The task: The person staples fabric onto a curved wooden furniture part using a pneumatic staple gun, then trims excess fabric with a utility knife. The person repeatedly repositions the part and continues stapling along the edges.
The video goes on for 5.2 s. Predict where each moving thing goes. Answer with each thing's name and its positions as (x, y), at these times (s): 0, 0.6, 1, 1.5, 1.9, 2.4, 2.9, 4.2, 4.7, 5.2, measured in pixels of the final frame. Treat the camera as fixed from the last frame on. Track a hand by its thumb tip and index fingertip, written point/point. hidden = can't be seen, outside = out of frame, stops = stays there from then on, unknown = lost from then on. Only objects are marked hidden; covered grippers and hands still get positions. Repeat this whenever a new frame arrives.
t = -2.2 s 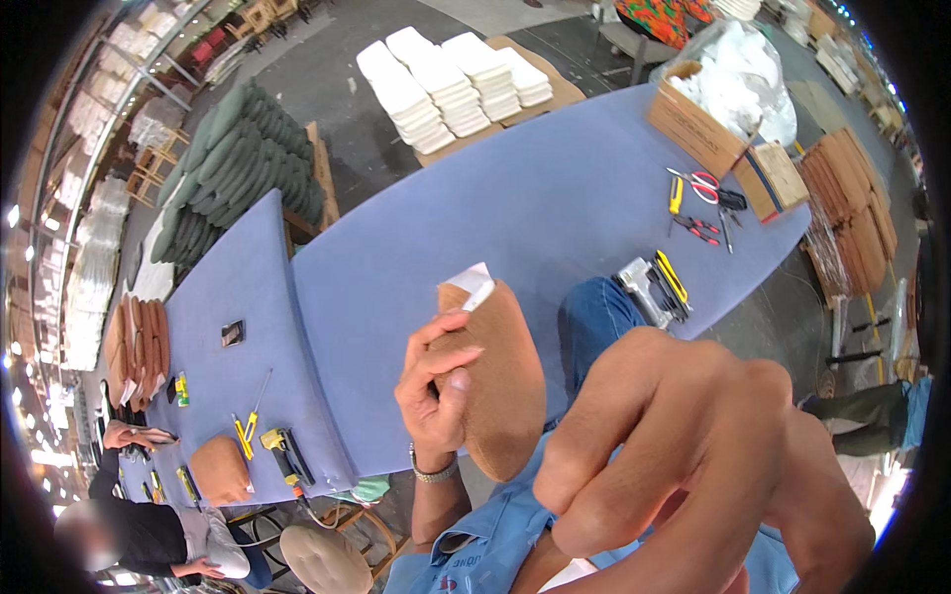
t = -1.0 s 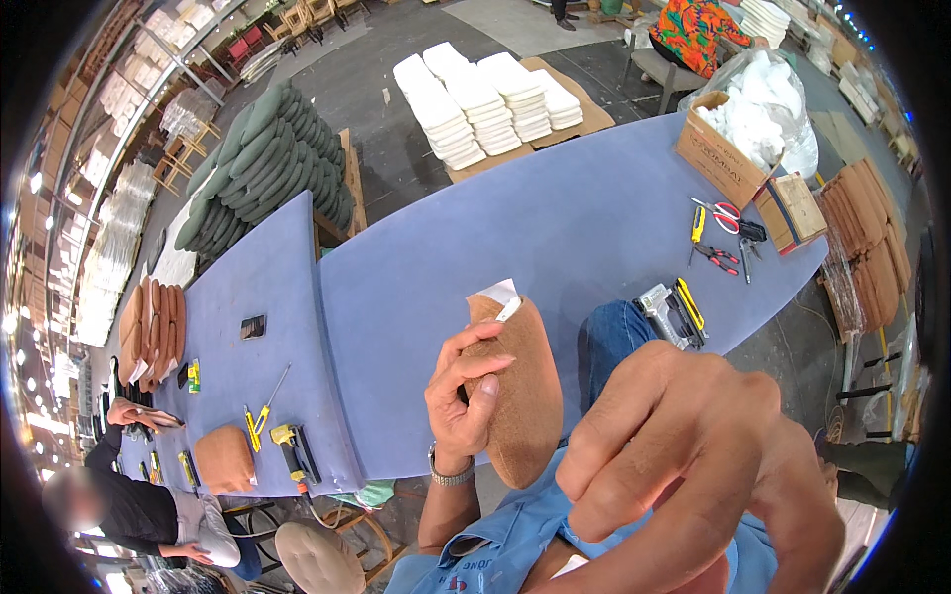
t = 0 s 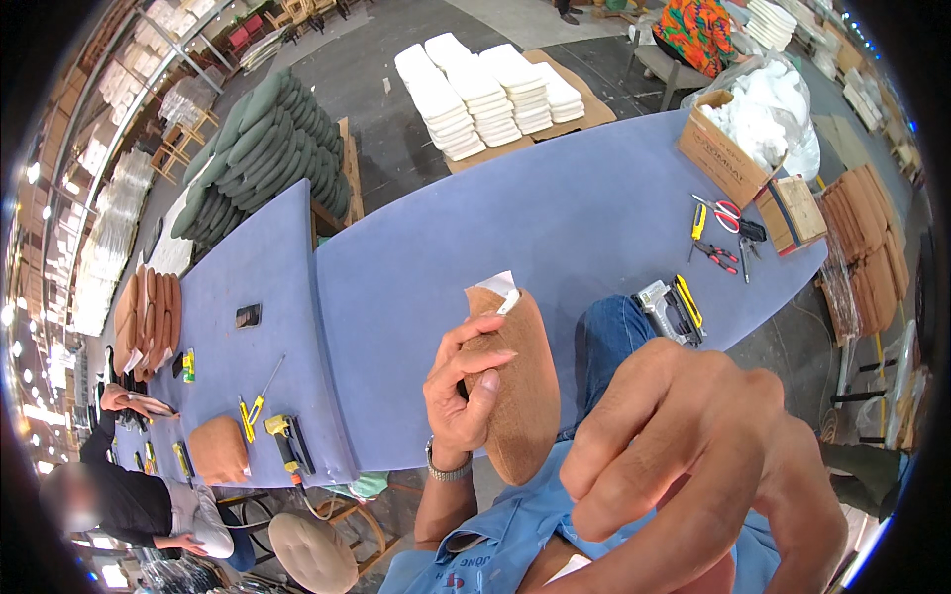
left hand: (493, 374)/(508, 357) (497, 377)/(513, 358) (495, 383)/(510, 364) (493, 385)/(507, 367) (488, 385)/(501, 368) (486, 382)/(499, 364) (485, 383)/(498, 365) stops
right hand: (657, 569)/(723, 561) (658, 566)/(721, 552) (676, 569)/(740, 548) (678, 576)/(740, 547) (666, 572)/(732, 540) (636, 552)/(711, 520) (632, 542)/(709, 511) (664, 537)/(731, 502) (652, 536)/(714, 510) (699, 550)/(748, 509)

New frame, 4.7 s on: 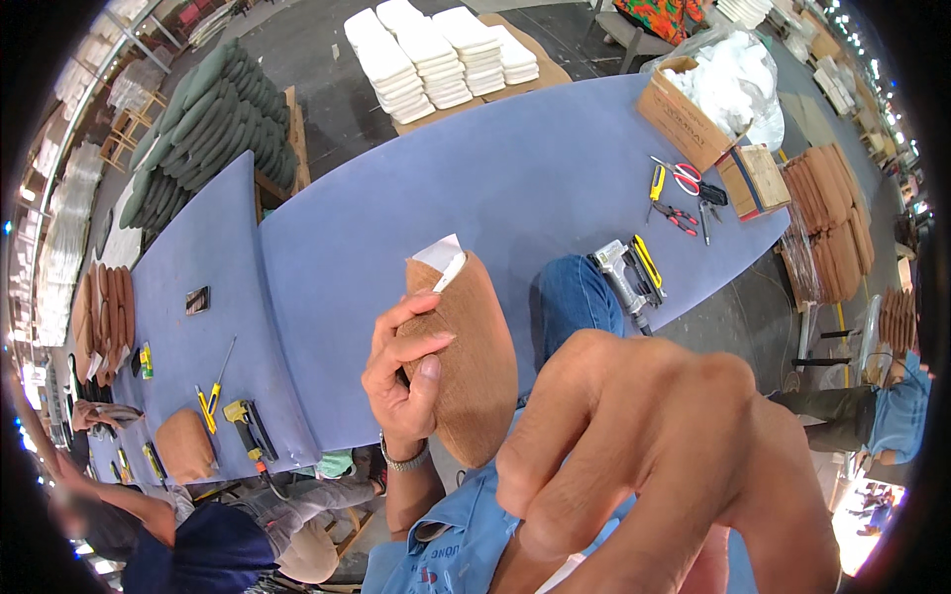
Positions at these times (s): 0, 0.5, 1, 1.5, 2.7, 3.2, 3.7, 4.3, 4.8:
brown fabric-covered curved panel: (470, 355) (470, 353) (469, 354) (472, 353) (462, 343) (465, 343) (468, 343) (441, 366) (431, 388)
left hand: (436, 356)/(448, 340) (437, 355)/(449, 338) (436, 358)/(448, 340) (438, 358)/(450, 338) (429, 350)/(442, 333) (431, 352)/(444, 332) (434, 358)/(447, 336) (394, 392)/(375, 344) (385, 468)/(353, 441)
right hand: (649, 545)/(714, 504) (706, 558)/(755, 505) (689, 578)/(743, 526) (713, 585)/(757, 539) outside outside unknown

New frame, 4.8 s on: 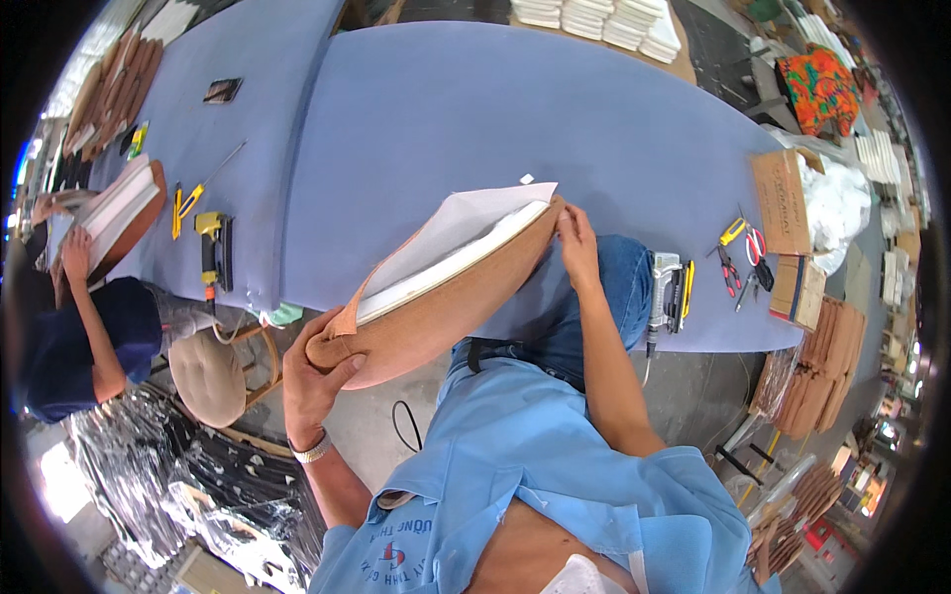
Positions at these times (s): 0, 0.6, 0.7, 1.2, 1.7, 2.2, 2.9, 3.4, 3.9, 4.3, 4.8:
brown fabric-covered curved panel: (446, 290) (497, 264) (500, 259) (511, 276) (511, 276) (512, 273) (522, 286) (527, 291) (526, 294) (521, 302) (517, 316)
left hand: (362, 359)/(338, 312) (403, 338)/(388, 294) (407, 329)/(391, 287) (421, 348)/(416, 299) (421, 347)/(418, 296) (420, 347)/(416, 296) (422, 354)/(420, 311) (427, 361)/(424, 321) (429, 361)/(428, 327) (429, 370)/(434, 336) (424, 400)/(415, 343)
right hand: (563, 212)/(558, 206) (632, 196)/(598, 187) (628, 196)/(598, 189) (636, 214)/(603, 206) (634, 212)/(605, 204) (633, 211)/(605, 202) (638, 231)/(614, 220) (641, 244)/(622, 234) (644, 245)/(626, 239) (651, 250)/(632, 248) (636, 218)/(619, 221)

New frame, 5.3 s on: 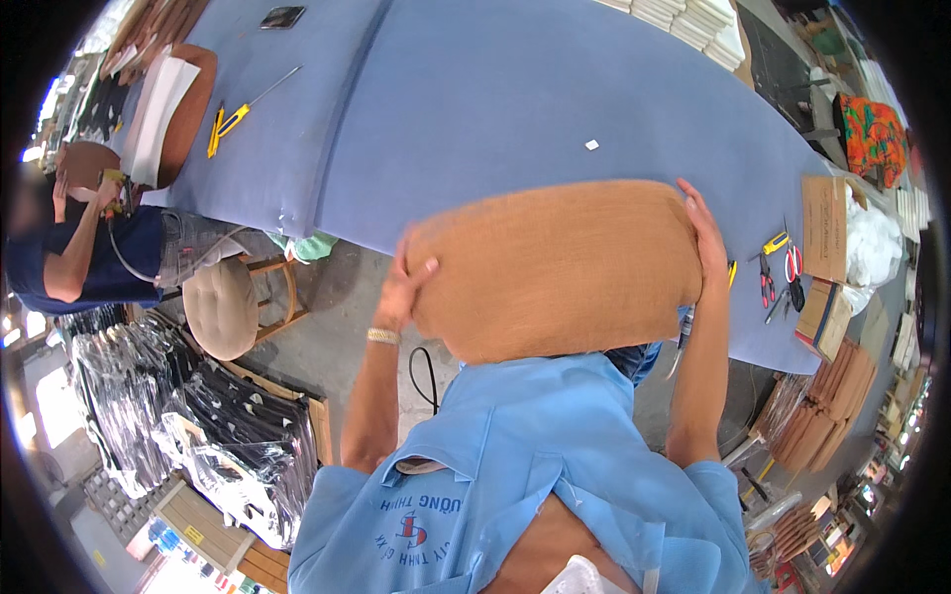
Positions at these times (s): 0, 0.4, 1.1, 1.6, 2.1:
brown fabric-covered curved panel: (553, 270) (555, 170) (593, 200) (603, 206) (606, 209)
left hand: (438, 252)/(421, 227) (401, 43)/(432, 25) (569, 191)/(573, 177) (604, 201)/(591, 178) (617, 155)/(610, 134)
right hand: (687, 199)/(674, 186) (597, 334)/(631, 263) (553, 276)/(598, 219) (632, 87)/(643, 82) (636, 186)/(645, 161)

